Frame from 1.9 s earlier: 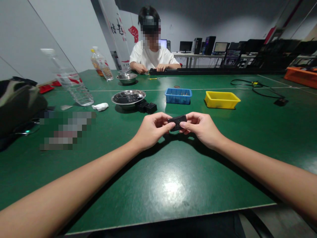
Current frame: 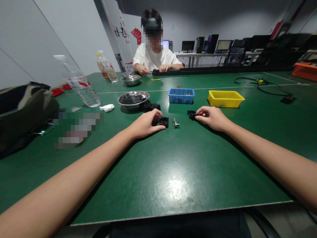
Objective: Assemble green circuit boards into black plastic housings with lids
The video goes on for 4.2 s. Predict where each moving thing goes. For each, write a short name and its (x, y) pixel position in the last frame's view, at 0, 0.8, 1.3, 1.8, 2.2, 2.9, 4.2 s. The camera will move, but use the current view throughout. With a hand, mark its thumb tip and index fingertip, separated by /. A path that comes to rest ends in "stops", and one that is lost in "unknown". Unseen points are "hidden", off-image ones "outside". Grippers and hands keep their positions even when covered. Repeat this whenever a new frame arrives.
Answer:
black plastic housing: (163, 122) (172, 123) (181, 126) (178, 122) (179, 125) stops
left hand: (165, 128)/(163, 118) (171, 127)/(171, 120) (175, 130)/(182, 122) (176, 129)/(178, 120) stops
right hand: (195, 118)/(195, 116) (188, 122)/(187, 116) (182, 134)/(189, 127) (182, 134)/(185, 119) (183, 133)/(181, 122) unknown

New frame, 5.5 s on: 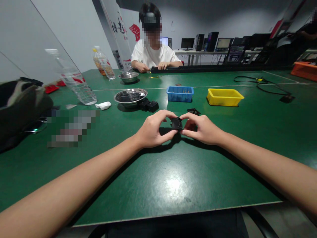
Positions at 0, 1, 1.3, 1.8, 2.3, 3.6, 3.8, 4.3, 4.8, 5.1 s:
black plastic housing: (176, 124) (178, 123) (178, 123) (178, 123) (178, 124) (178, 124) (178, 123) (167, 114) (158, 120) (161, 122)
left hand: (175, 130)/(177, 120) (176, 129)/(177, 121) (174, 129)/(176, 120) (174, 129)/(176, 120) (174, 129)/(176, 121) (174, 129)/(176, 121) (174, 129)/(175, 120) (169, 123)/(162, 115) (163, 125)/(160, 118) (165, 128)/(163, 122)
right hand: (181, 133)/(178, 123) (182, 131)/(179, 121) (183, 130)/(180, 120) (183, 131)/(180, 121) (183, 130)/(180, 121) (181, 132)/(180, 120) (181, 131)/(180, 120) (182, 129)/(179, 117) (178, 134)/(171, 126) (183, 127)/(184, 127)

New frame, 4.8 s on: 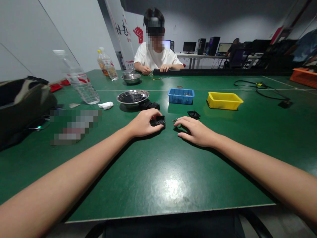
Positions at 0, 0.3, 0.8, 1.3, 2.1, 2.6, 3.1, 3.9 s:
small green circuit board: (176, 122) (180, 124) (183, 122) (193, 118) (193, 117) (193, 119) (193, 116) (190, 115)
right hand: (177, 135)/(172, 127) (183, 129)/(184, 128) (184, 126)/(183, 118) (192, 124)/(188, 113) (196, 119)/(188, 111) (197, 122)/(186, 112) (194, 117)/(188, 113) (191, 118)/(190, 114)

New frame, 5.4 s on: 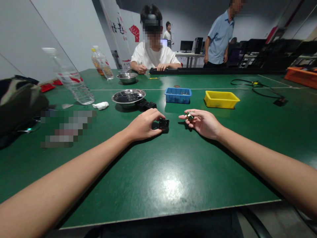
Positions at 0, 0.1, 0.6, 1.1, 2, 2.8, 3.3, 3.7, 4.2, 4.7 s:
small green circuit board: (189, 117) (188, 117) (187, 117) (185, 118) (182, 127) (182, 126) stops
right hand: (189, 115)/(186, 113) (189, 116)/(185, 113) (188, 117)/(184, 112) (186, 121)/(183, 113) (181, 124)/(184, 124) (188, 127)/(182, 128) (184, 126)/(183, 126) (186, 123)/(185, 124) stops

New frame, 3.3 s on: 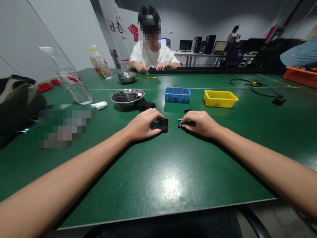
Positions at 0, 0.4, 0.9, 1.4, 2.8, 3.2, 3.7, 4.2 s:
black plastic housing: (163, 124) (163, 124) (163, 123) (162, 123) (163, 123) (163, 123) (164, 123) (172, 133)
small green circuit board: (181, 124) (181, 124) (182, 124) (182, 123) (183, 125) (182, 125) (181, 123) (174, 130)
left hand: (162, 128)/(163, 121) (163, 128)/(163, 121) (162, 127)/(163, 120) (162, 128)/(163, 120) (163, 128)/(164, 120) (163, 128)/(163, 121) (166, 130)/(164, 123) (175, 139)/(169, 130)
right hand: (183, 125)/(182, 125) (184, 123)/(184, 124) (185, 122)/(185, 123) (185, 123)/(185, 124) (184, 123)/(184, 124) (184, 123)/(184, 124) (184, 121)/(183, 122) (177, 127)/(176, 128)

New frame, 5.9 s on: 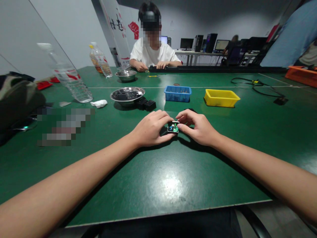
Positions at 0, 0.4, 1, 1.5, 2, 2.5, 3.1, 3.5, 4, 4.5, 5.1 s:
black plastic housing: (172, 128) (165, 122) (159, 119) (160, 119) (173, 127) (170, 123) (173, 123) (174, 121) stops
black plastic lid: (190, 110) (191, 113) (186, 116) (183, 119) (177, 125) (176, 122) (177, 120) (176, 118) stops
small green circuit board: (173, 127) (166, 122) (160, 118) (161, 117) hidden hidden hidden hidden hidden hidden hidden
left hand: (174, 133)/(173, 125) (168, 128)/(166, 120) (163, 123)/(160, 116) (165, 120)/(162, 107) (176, 129)/(177, 124) (176, 125)/(175, 121) (175, 122)/(174, 118) (175, 126)/(173, 119) (177, 124)/(170, 119) stops
right hand: (177, 127)/(176, 121) (193, 110)/(192, 108) (188, 122)/(186, 119) (187, 126)/(185, 123) (178, 131)/(178, 127) (178, 125)/(177, 115) (178, 124)/(182, 122) (179, 119)/(181, 122) (179, 117)/(181, 120) (179, 117)/(181, 120) (178, 118)/(179, 116)

